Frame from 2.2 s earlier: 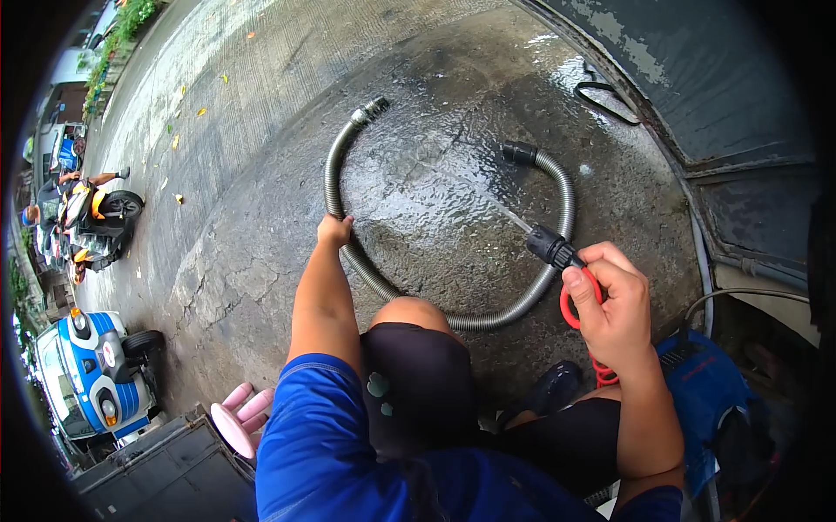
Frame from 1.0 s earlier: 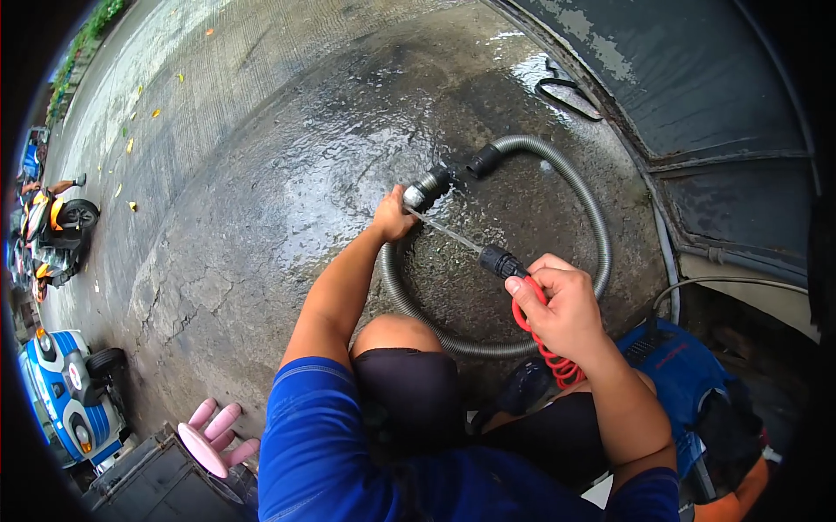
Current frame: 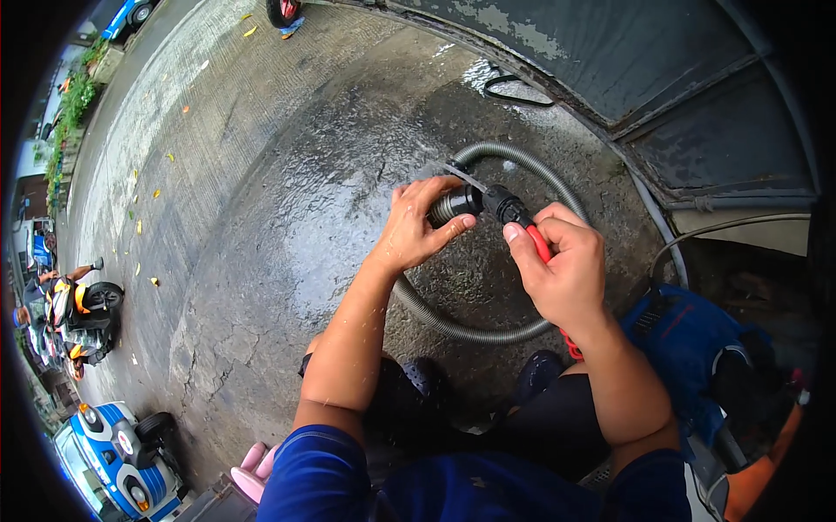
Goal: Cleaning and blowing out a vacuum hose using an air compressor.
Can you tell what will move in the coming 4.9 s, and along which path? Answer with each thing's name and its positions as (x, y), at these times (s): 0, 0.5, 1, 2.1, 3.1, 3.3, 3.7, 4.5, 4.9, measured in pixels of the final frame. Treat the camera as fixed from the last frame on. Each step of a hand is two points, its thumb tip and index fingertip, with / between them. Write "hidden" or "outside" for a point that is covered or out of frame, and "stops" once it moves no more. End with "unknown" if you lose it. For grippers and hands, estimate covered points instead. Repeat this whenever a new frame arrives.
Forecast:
gray corrugated vacuum hose: (509, 337) (513, 333) (513, 339) (519, 340) (515, 338) (490, 337) (475, 342) (491, 342) (492, 340)
red coiled hose with black nozzle: (533, 238) (546, 257) (518, 261) (538, 259) (511, 285) (492, 303) (489, 302) (497, 292) (506, 296)
left hand: (467, 225)/(454, 181) (462, 236)/(456, 203) (439, 219)/(433, 207) (472, 236)/(465, 201) (450, 224)/(444, 215) (421, 235)/(415, 230) (438, 239)/(435, 225) (483, 280)/(476, 260) (487, 291)/(486, 270)
right hand: (512, 231)/(538, 256) (524, 251)/(557, 275) (497, 260)/(528, 275) (519, 257)/(552, 279) (493, 284)/(528, 299) (474, 305)/(508, 316) (472, 303)/(503, 314) (481, 295)/(508, 303) (489, 302)/(522, 309)

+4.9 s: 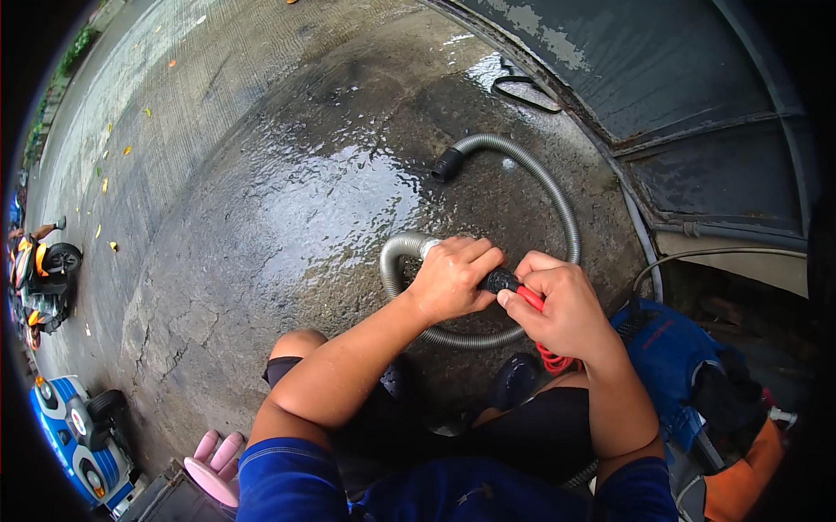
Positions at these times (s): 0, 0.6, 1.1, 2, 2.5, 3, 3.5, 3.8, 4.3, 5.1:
gray corrugated vacuum hose: (494, 339) (496, 341) (495, 344) (493, 342) (488, 341) (488, 346) (507, 341) (497, 344) (549, 300) (544, 293)
red coiled hose with black nozzle: (524, 294) (523, 296) (521, 298) (517, 304) (514, 298) (529, 324) (529, 287) (525, 303) (575, 379) (571, 372)
left hand: (491, 287)/(495, 265) (491, 288)/(494, 269) (493, 292)/(494, 269) (491, 298)/(487, 271) (489, 291)/(490, 268) (505, 299)/(504, 281) (495, 245)/(475, 240) (503, 261)/(486, 259) (543, 352)/(531, 350) (542, 342)/(532, 336)
right hand: (507, 298)/(538, 308) (505, 303)/(532, 310) (505, 305)/(535, 314) (499, 308)/(528, 315) (499, 304)/(530, 310) (522, 274)/(549, 296) (576, 242)/(592, 267) (580, 239)/(595, 263) (577, 238)/(591, 257) (572, 240)/(585, 259)

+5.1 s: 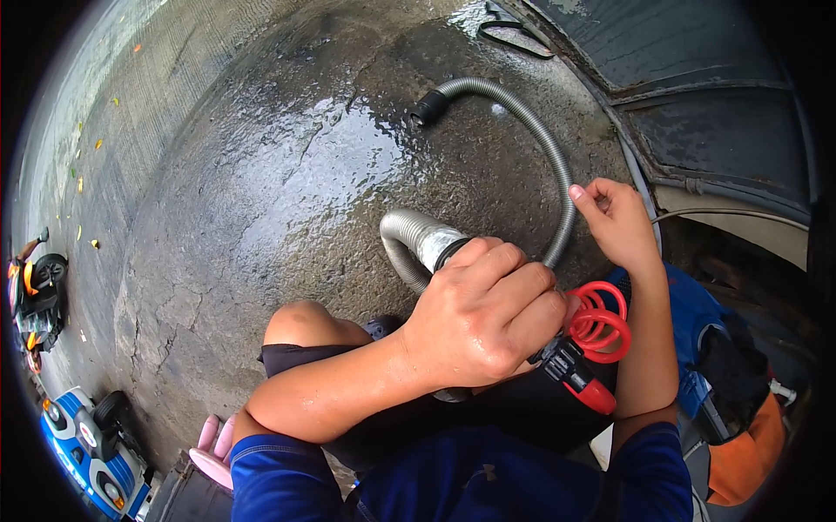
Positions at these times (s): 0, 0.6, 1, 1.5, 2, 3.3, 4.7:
gray corrugated vacuum hose: (556, 248) (555, 248) (562, 216) (604, 212) (622, 198) (507, 274) (514, 275)
red coiled hose with black nozzle: (590, 342) (585, 338) (578, 341) (578, 331) (574, 313) (551, 227) (589, 249)
left hand: (555, 306)/(545, 300) (543, 303)/(533, 297) (550, 311)/(544, 294) (547, 301)/(543, 285) (535, 277)/(520, 267) (495, 233)/(496, 203) (478, 200)/(466, 157)
right hand: (575, 188)/(590, 210) (567, 191)/(584, 209) (560, 223)/(579, 211) (607, 160)/(618, 148) (634, 112)/(667, 92) (527, 243)/(520, 202) (559, 244)/(565, 203)

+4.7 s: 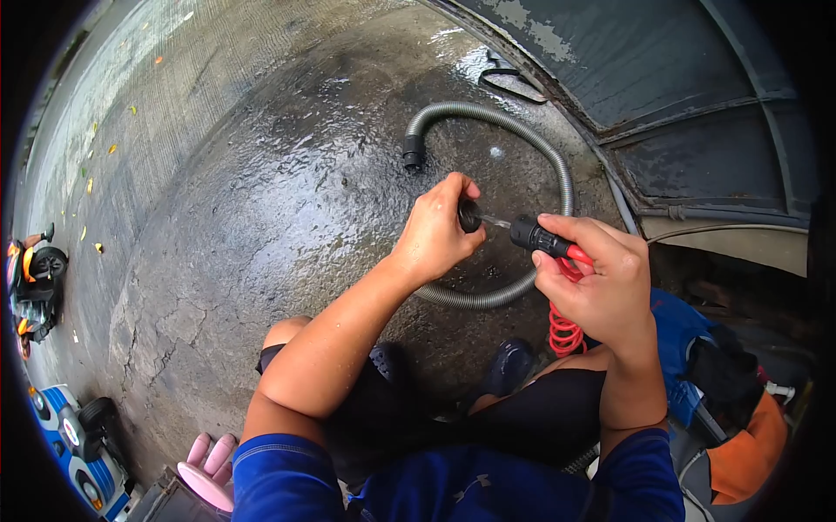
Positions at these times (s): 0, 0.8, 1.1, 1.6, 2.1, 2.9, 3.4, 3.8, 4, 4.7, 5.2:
gray corrugated vacuum hose: (509, 294) (509, 295) (510, 293) (513, 292) (510, 292) (517, 297) (526, 301) (513, 302) (520, 304) stops
red coiled hose with black nozzle: (570, 258) (565, 245) (562, 247) (581, 244) (568, 242) (559, 221) (575, 230) (569, 239) (576, 246) (586, 244) (580, 232)
left hand: (478, 229)/(468, 192) (442, 201)/(435, 193) (456, 214)/(449, 200) (483, 230)/(470, 185) (454, 203)/(448, 190) (469, 210)/(456, 196) (472, 213)/(462, 171) (439, 158)/(424, 157) (433, 143)/(431, 170) (448, 199)/(457, 174) (461, 173)/(457, 171)
right hand: (545, 257)/(549, 222) (543, 245)/(547, 214) (538, 249)/(542, 216) (557, 239)/(564, 206) (544, 241)/(549, 209) (545, 227)/(545, 197) (553, 225)/(556, 203) (545, 236)/(550, 211) (550, 240)/(556, 214) (560, 233)/(567, 212) (562, 220)/(567, 198)

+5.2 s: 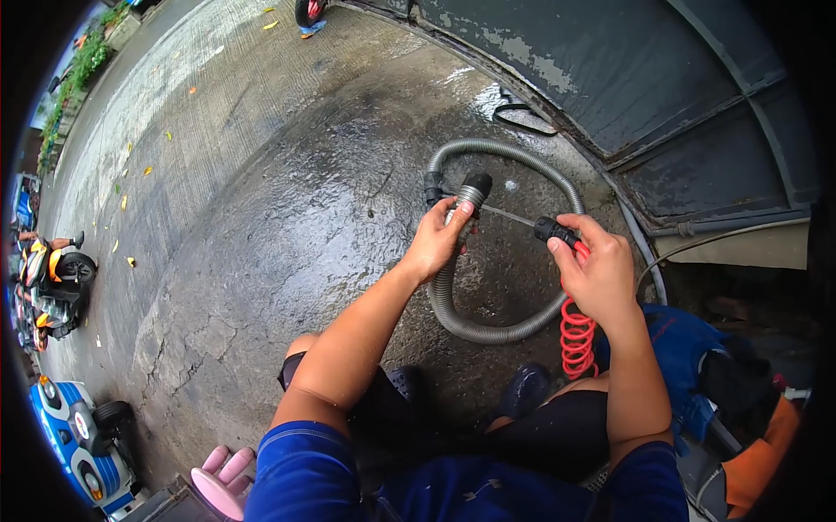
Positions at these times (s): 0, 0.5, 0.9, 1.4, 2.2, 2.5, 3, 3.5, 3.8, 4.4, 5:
gray corrugated vacuum hose: (533, 326) (534, 319) (521, 337) (524, 319) (525, 333) (534, 333) (526, 327) (530, 347) (542, 341) (564, 307) (574, 302)
red coiled hose with black nozzle: (576, 251) (557, 280) (540, 297) (556, 328) (538, 269) (538, 278) (535, 278) (478, 273) (502, 290) (483, 282) (496, 278)
left hand: (471, 205)/(470, 203) (522, 261)/(513, 236) (521, 265)/(500, 222) (504, 263)/(494, 243) (484, 223)/(457, 211) (453, 198)/(442, 199) (471, 216)/(465, 225) (482, 258)/(479, 251) (486, 258)/(482, 251) (469, 250)/(460, 251) (486, 247)/(480, 244)
right hand: (558, 241)/(563, 221) (532, 216)/(534, 228) (517, 220)/(518, 239) (498, 241)/(516, 234) (531, 244)/(524, 229) (528, 250)/(522, 229) (528, 249)/(532, 232) (489, 276)/(488, 241) (629, 246)/(637, 215) (764, 371)/(766, 368) (753, 370)/(758, 373)

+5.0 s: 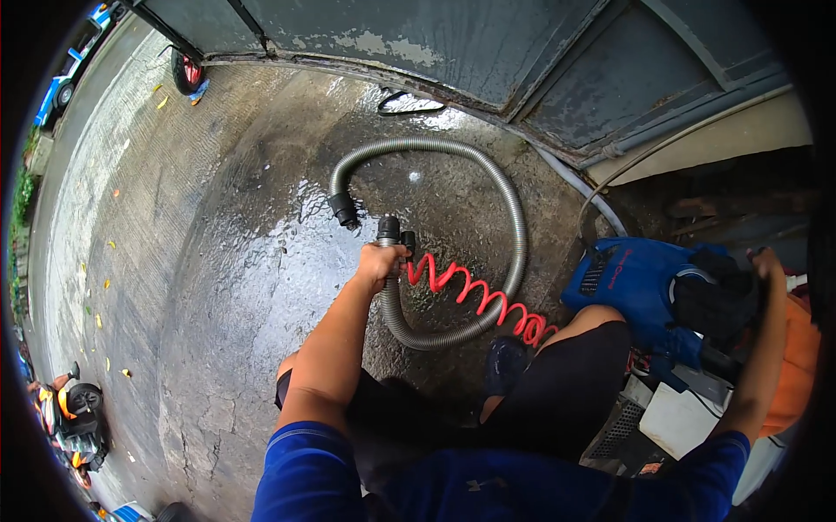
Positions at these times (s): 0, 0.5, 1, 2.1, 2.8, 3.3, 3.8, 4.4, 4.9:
gray corrugated vacuum hose: (517, 268) (524, 264) (510, 282) (491, 267) hidden hidden hidden hidden hidden
red coiled hose with black nozzle: (431, 274) (464, 274) (751, 360) (645, 411) (645, 411) (645, 411) hidden hidden hidden
left hand: (407, 251)/(402, 250) (457, 264)/(448, 255) (408, 222)/(399, 231) (337, 215)/(353, 234) unknown
right hand: (750, 256)/(757, 256) (443, 285)/(466, 229) unknown

